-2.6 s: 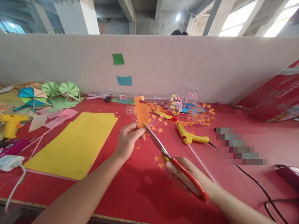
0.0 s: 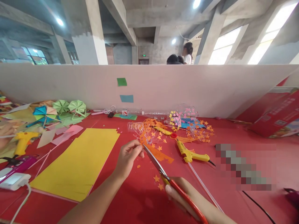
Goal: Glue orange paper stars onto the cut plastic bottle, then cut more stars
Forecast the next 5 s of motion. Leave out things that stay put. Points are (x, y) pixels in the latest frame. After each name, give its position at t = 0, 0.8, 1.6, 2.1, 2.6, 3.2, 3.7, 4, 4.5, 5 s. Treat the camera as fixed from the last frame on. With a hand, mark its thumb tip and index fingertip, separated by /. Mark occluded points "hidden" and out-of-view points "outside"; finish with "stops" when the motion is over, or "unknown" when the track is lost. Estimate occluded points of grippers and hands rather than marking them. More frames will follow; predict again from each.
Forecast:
scissors with red and yellow handles: (166, 177) (170, 173) (167, 174) (168, 176) (168, 176) (167, 176) (178, 164) (195, 160) (180, 160) (179, 154)
orange paper strip: (156, 152) (162, 149) (159, 153) (159, 143) (160, 142) (161, 142) (159, 151) (175, 164) (169, 175) (175, 168)
left hand: (141, 145)/(141, 155) (146, 139)/(144, 148) (142, 143)/(140, 154) (143, 145)/(142, 155) (144, 144)/(144, 154) (145, 144)/(143, 156) (151, 149)/(151, 160) (170, 165)/(168, 178) (166, 172)/(161, 181) (156, 170)/(152, 178)
right hand: (159, 189)/(173, 199) (162, 180)/(179, 193) (163, 190)/(181, 196) (165, 189)/(178, 197) (163, 183)/(177, 197) (160, 184)/(173, 198) (169, 171)/(174, 180) (179, 161)/(178, 164) (171, 164)/(169, 162) (172, 162)/(172, 162)

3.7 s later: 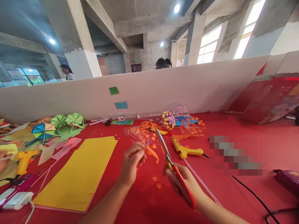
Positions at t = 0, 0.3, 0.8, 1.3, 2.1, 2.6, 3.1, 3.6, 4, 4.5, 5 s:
scissors with red and yellow handles: (170, 161) (185, 155) (172, 158) (171, 152) (169, 157) (167, 160) (176, 153) (204, 137) (198, 140) (193, 142) (197, 139)
orange paper strip: (151, 152) (167, 162) (163, 173) (169, 165) (166, 172) (162, 177) (167, 168) (185, 148) (181, 151) (178, 151) (181, 150)
left hand: (143, 151)/(144, 161) (161, 163)/(160, 175) (159, 170)/(155, 180) (152, 171)/(149, 178) (160, 168)/(159, 175) (144, 162)/(144, 166) (121, 147)/(125, 141) (147, 170)/(157, 167) (161, 156)/(168, 154) (157, 167)/(161, 168) (164, 176)/(171, 176)
right hand: (161, 169)/(169, 178) (169, 158)/(171, 162) (163, 163)/(163, 161) (165, 161)/(166, 161) (162, 166)/(167, 166) (164, 167)/(169, 168) (168, 160)/(173, 161) (189, 143)/(189, 139) (185, 145)/(185, 142) (182, 147)/(182, 142) (185, 143)/(186, 142)

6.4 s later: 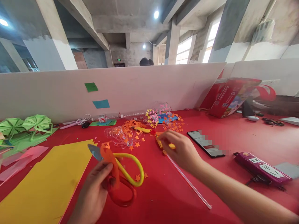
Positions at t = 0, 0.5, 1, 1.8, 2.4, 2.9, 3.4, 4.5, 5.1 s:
scissors with red and yellow handles: (114, 167) (120, 169) (114, 165) (119, 159) (138, 143) (151, 153) (154, 162) (146, 175) (144, 174)
orange paper strip: (111, 163) (120, 166) (113, 162) (120, 155) (138, 166) (138, 164) (140, 175) (116, 155) (116, 155)
left hand: (117, 164)/(114, 166) (122, 167)/(123, 169) (116, 162)/(117, 163) (123, 156)/(122, 156) (139, 161)/(143, 158) (139, 166)/(141, 169) (140, 169)/(143, 175) (117, 154)/(117, 165) (116, 154)/(117, 164)
right hand: (161, 143)/(155, 144) (140, 133)/(139, 129) (151, 133)/(151, 132) (147, 165)/(142, 166) (147, 159)/(145, 154) (141, 161)/(150, 165) (142, 170)/(152, 172) (138, 190)/(156, 193) (137, 187)/(155, 192)

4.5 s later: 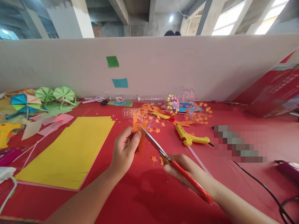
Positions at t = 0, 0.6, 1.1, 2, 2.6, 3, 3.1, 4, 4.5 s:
left hand: (140, 132)/(139, 142) (139, 132)/(139, 142) (139, 132)/(138, 142) (138, 134)/(140, 141) (140, 134)/(140, 144) (140, 134)/(140, 143) (140, 134)/(140, 143) (134, 127)/(135, 136) (135, 128)/(136, 134)

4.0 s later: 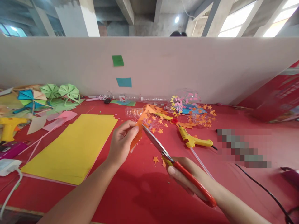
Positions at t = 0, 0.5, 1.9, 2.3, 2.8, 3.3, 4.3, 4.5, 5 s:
orange paper strip: (139, 128) (140, 127) (130, 128) (130, 127) (130, 127) (137, 129) (141, 132) (141, 132) (139, 132)
left hand: (137, 127)/(138, 135) (138, 127)/(140, 133) (138, 128)/(140, 142) (137, 129)/(139, 142) (136, 129)/(139, 141) (140, 133)/(144, 143) (146, 135)/(150, 148) (146, 135)/(151, 148) (143, 135)/(148, 149)
right hand: (165, 168)/(180, 178) (164, 168)/(180, 178) (162, 171)/(179, 179) (161, 173)/(178, 179) (160, 172)/(179, 179) (166, 168)/(177, 180) (162, 168)/(174, 182) (162, 166)/(175, 182) (159, 167)/(174, 179)

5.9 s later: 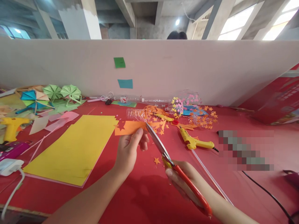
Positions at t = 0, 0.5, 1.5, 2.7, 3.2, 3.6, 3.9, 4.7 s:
orange paper strip: (134, 127) (133, 124) (135, 121) (132, 126) (135, 130) (136, 130) (136, 130) (137, 118)
left hand: (141, 129)/(147, 139) (139, 130)/(138, 142) (138, 129)/(139, 139) (138, 130)/(138, 142) (142, 133)/(143, 142) (144, 133)/(144, 144) (143, 132)/(144, 144) (137, 128)/(139, 136)
right hand: (159, 169)/(176, 180) (165, 174)/(179, 185) (163, 174)/(177, 183) (162, 173)/(179, 180) (165, 175)/(178, 185) (163, 169)/(177, 185) (161, 169)/(177, 185) (159, 170)/(177, 182)

